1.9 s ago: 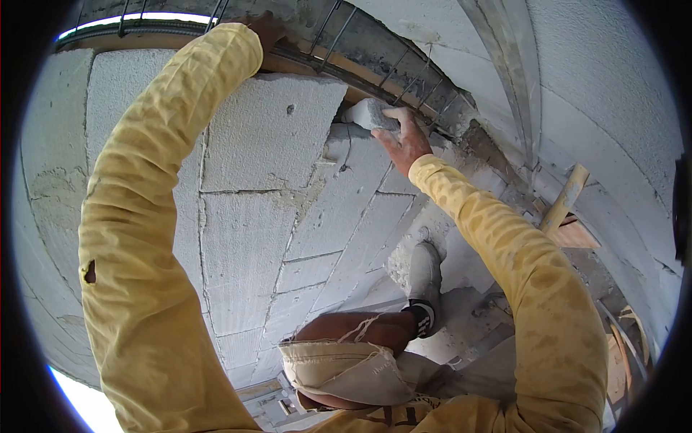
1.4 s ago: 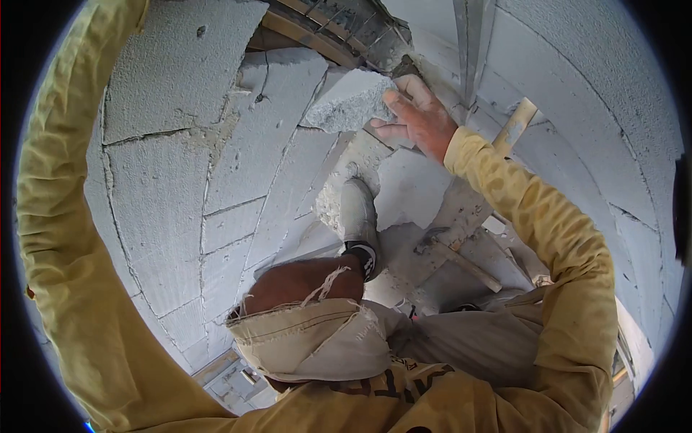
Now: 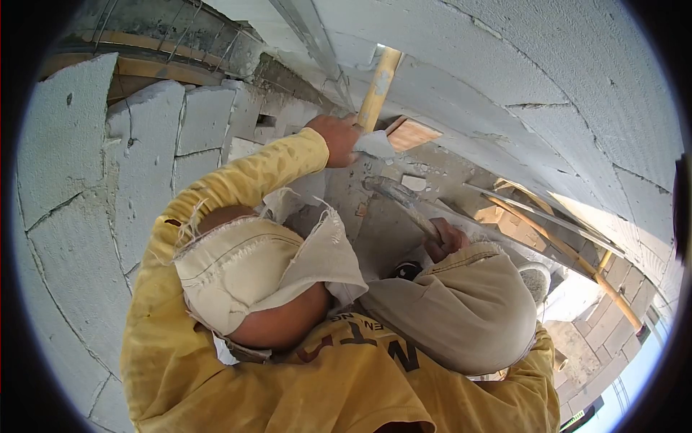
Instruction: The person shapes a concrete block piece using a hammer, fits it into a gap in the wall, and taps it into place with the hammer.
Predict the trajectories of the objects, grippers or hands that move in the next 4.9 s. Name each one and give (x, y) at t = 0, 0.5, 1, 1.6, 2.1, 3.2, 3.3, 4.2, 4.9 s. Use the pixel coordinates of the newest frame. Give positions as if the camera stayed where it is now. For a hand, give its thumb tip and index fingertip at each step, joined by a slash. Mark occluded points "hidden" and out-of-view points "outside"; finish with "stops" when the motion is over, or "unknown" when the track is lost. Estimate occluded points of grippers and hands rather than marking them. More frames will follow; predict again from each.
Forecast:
small grey concrete block piece: (374, 144) (372, 146) (371, 149) (369, 149) (365, 142) (361, 150) (357, 149) stops
claw hammer with wooden handle: (407, 206) (429, 161) (423, 176) (428, 179) (479, 159) (439, 156) (429, 156) (390, 155) (405, 152)
left hand: (354, 156)/(354, 134) (352, 159)/(352, 137) (351, 158)/(352, 137) (347, 154)/(347, 135) (347, 154)/(345, 135) (358, 144)/(343, 128) (354, 140)/(334, 131) (351, 142)/(332, 142) (354, 142)/(331, 142)
right hand: (427, 242)/(432, 232) (451, 201)/(458, 184) (447, 201)/(456, 188) (447, 204)/(457, 194) (445, 192)/(455, 174) (438, 194)/(445, 187) (426, 191)/(433, 187) (388, 183)/(396, 177) (389, 175)/(393, 165)

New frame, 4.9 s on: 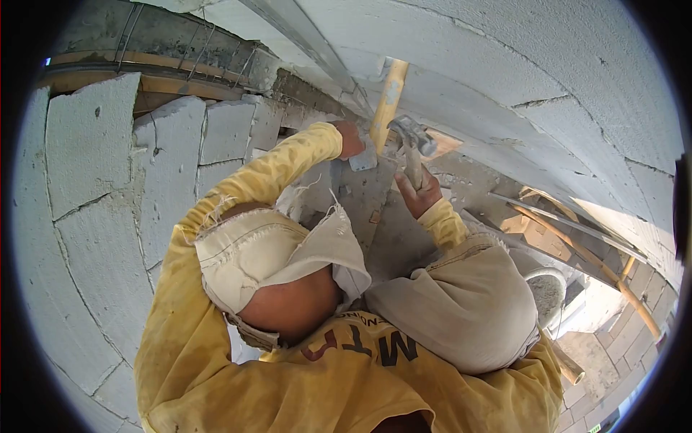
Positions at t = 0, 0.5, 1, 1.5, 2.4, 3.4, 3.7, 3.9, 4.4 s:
small grey concrete block piece: (363, 155) (350, 132) (232, 112) (166, 91) (173, 84) (168, 99) stops
claw hammer with wooden handle: (412, 158) (391, 210) (387, 241) (387, 241) hidden hidden hidden hidden hidden
left hand: (363, 151)/(342, 152) (334, 128)/(336, 125) (232, 130)/(230, 112) (180, 114)/(185, 105) (175, 116)/(151, 115) (168, 119)/(158, 126) (167, 118)/(154, 120) stops
right hand: (397, 181)/(402, 171) (405, 233)/(410, 215) (297, 125)/(309, 104) (186, 92)/(184, 78) (183, 82)/(181, 66) (181, 96)/(187, 88) (180, 97)/(183, 89) (183, 94)/(184, 88) (177, 100)/(175, 87)

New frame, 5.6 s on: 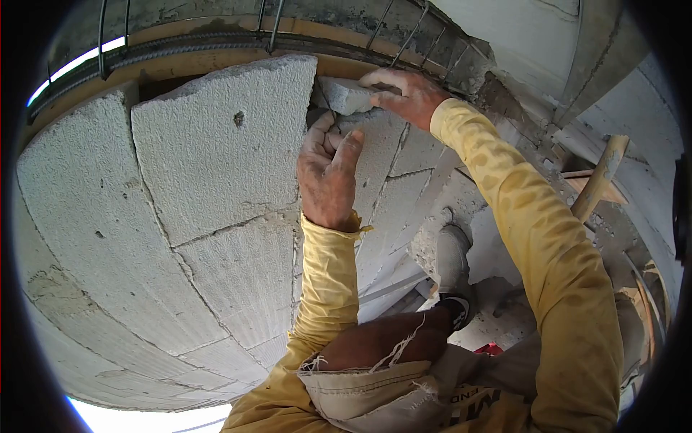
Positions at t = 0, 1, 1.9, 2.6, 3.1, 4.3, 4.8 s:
small grey concrete block piece: (345, 95) (347, 96) (344, 96) (335, 97) (331, 99) (339, 103) (340, 104)
left hand: (361, 133)/(333, 121) (356, 138)/(333, 119) (353, 142)/(338, 121) (355, 148)/(336, 120) (357, 152)/(330, 122) (379, 134)/(316, 110) (378, 139)/(314, 117)
right hand: (372, 106)/(362, 81) (359, 111)/(350, 77) (359, 109)/(344, 80) (339, 106)/(332, 82) (341, 101)/(334, 91) (351, 99)/(350, 92) (362, 85)/(354, 61)

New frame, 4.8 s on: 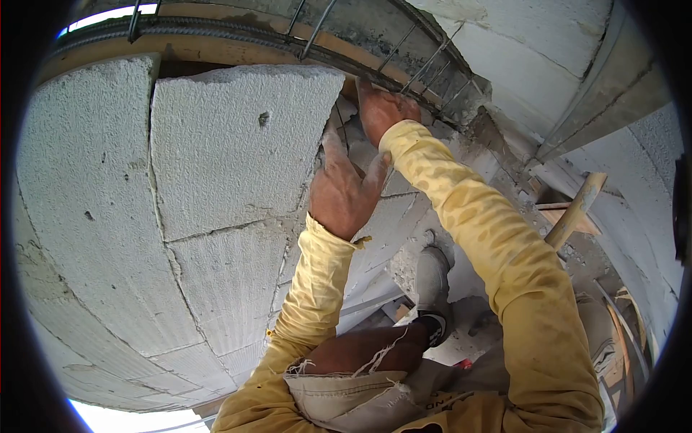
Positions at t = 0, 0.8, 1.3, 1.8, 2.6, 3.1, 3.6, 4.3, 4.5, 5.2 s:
left hand: (387, 160)/(328, 130) (376, 161)/(328, 126) (382, 160)/(325, 120) (383, 162)/(325, 125) (380, 163)/(330, 127) (380, 161)/(335, 127) (385, 192)/(342, 150) (392, 208)/(368, 179) (391, 209)/(372, 182) (391, 209)/(381, 187)
right hand: (372, 106)/(368, 82) (364, 93)/(365, 89) (370, 97)/(367, 84) (377, 107)/(368, 79) (360, 119)/(372, 108) (357, 120)/(377, 104) (349, 124)/(362, 108) (356, 121)/(355, 113) (352, 121)/(354, 113) (351, 124)/(362, 118)

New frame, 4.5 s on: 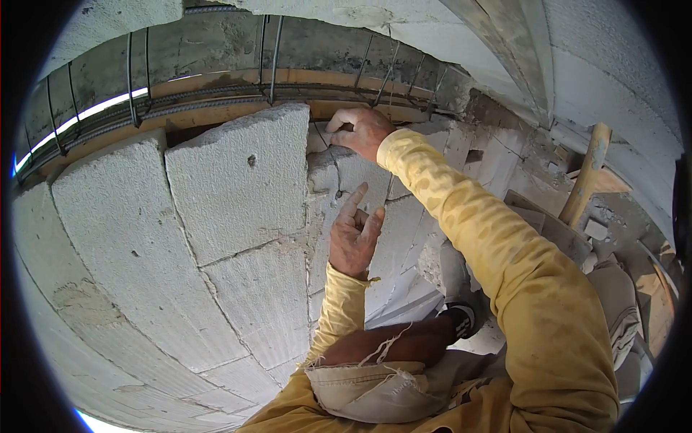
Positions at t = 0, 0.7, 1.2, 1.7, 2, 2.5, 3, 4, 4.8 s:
small grey concrete block piece: (322, 136) (326, 137) (326, 134) (328, 135) (329, 136) (330, 134) (330, 134) (335, 129) (335, 129)
left hand: (382, 211)/(365, 190) (385, 211)/(375, 192) (304, 174)/(305, 148) (354, 112)/(353, 105) (338, 105)/(337, 96) (331, 108)/(333, 98) (332, 101)/(326, 99) (328, 111)/(320, 105) (329, 115)/(320, 108)
right hand: (334, 141)/(336, 133) (334, 143)/(344, 135) (347, 137)/(344, 132) (352, 140)/(345, 133) (352, 140)/(344, 133) (350, 140)/(344, 133) (350, 142)/(345, 133) (399, 173)/(402, 163) (560, 330)/(562, 318)

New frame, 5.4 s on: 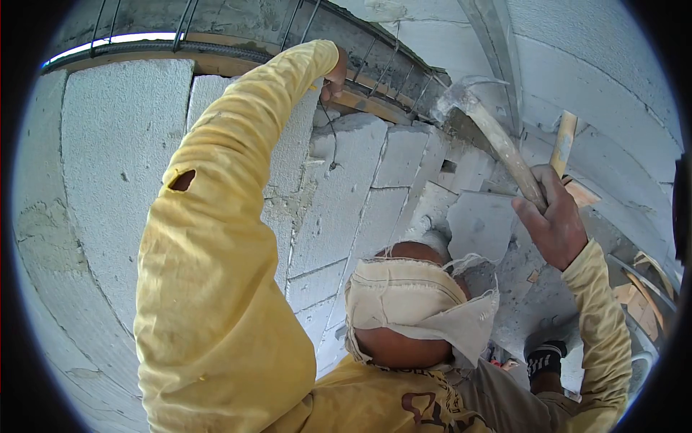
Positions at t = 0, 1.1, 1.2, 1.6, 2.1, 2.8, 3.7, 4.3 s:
claw hammer with wooden handle: (494, 135) (392, 88) (398, 86) (408, 93) (420, 112) (396, 119) (391, 119) (390, 122)
left hand: (334, 98)/(328, 92) (335, 103)/(329, 98) (336, 104)/(331, 98) (337, 97)/(335, 90) (346, 81)/(339, 70) (350, 88)/(338, 80) (339, 112)/(335, 111) (338, 102)/(334, 99)
right hand: (523, 204)/(532, 182) (409, 124)/(416, 111) (411, 125)/(418, 112) (426, 138)/(429, 118) (449, 154)/(444, 135) (422, 158)/(421, 134) (417, 152)/(413, 134) (413, 150)/(407, 137)

